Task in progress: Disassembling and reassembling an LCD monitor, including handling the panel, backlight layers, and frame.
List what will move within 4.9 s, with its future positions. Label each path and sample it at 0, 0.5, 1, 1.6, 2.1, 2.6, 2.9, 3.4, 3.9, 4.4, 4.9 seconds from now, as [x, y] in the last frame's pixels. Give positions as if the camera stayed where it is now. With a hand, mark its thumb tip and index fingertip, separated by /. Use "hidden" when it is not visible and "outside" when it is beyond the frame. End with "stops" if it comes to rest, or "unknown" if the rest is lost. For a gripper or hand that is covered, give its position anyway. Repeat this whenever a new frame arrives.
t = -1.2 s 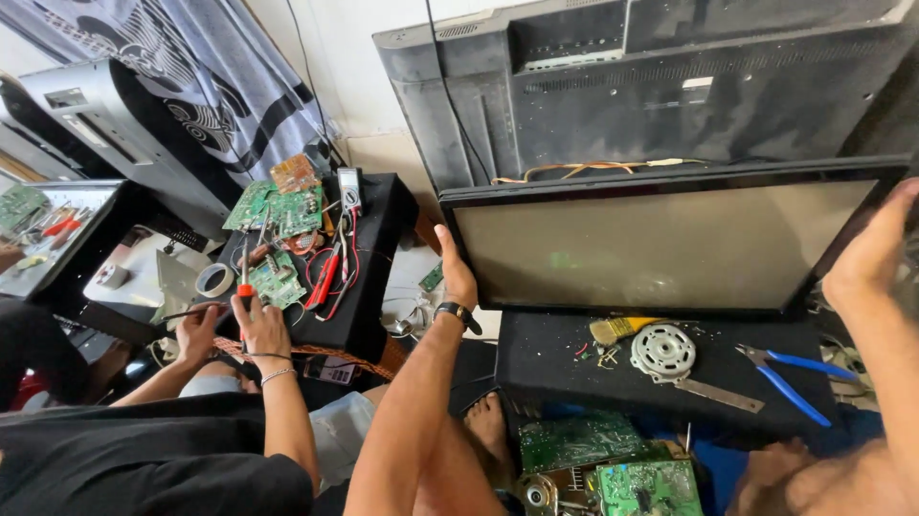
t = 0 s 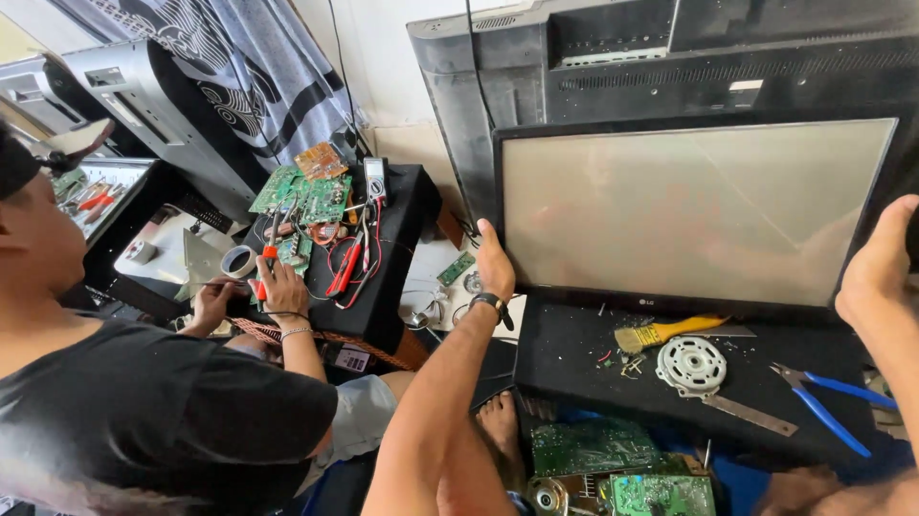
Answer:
black-framed LG LCD monitor: [689, 215] [664, 211] [651, 233] [654, 240] [657, 236] [656, 235] [653, 237] [656, 238] [654, 243] [661, 244] [659, 233]
left hand: [482, 224]/[505, 244] [478, 214]/[494, 244] [488, 224]/[495, 258] [497, 225]/[495, 251] [504, 228]/[503, 249] [515, 232]/[508, 267] [513, 232]/[505, 267] [526, 234]/[508, 275] [537, 242]/[520, 275] [540, 246]/[516, 278] [525, 243]/[520, 270]
right hand: [915, 212]/[885, 217] [870, 194]/[835, 239] [823, 208]/[814, 257] [811, 232]/[803, 269] [778, 314]/[788, 274] [767, 316]/[778, 280] [764, 319]/[778, 282] [775, 316]/[777, 296] [752, 272]/[801, 249] [612, 266]/[634, 292] [692, 254]/[713, 272]

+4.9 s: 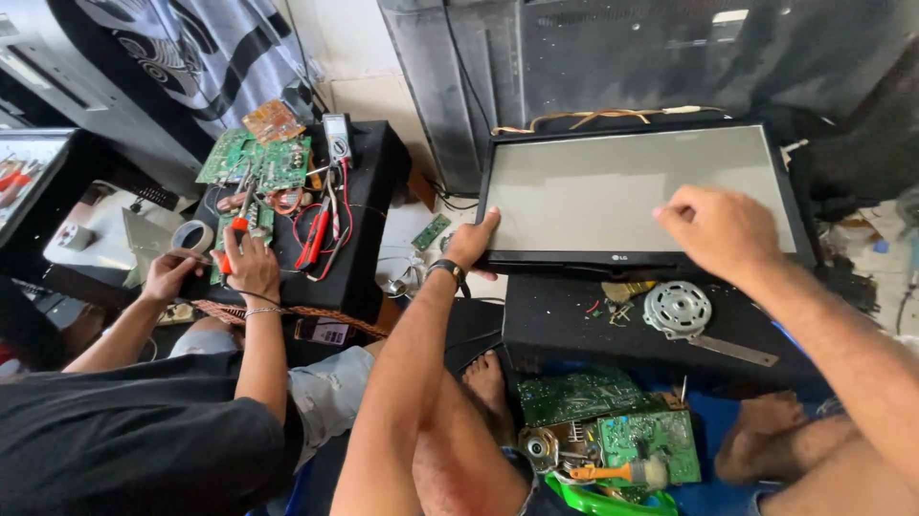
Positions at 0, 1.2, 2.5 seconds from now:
black-framed LG LCD monitor: [632, 193] [617, 110] [653, 153]
left hand: [498, 209]/[493, 239] [449, 157]/[453, 180] [477, 151]/[479, 170]
right hand: [666, 213]/[686, 230] [776, 145]/[778, 132] [725, 258]/[718, 244]

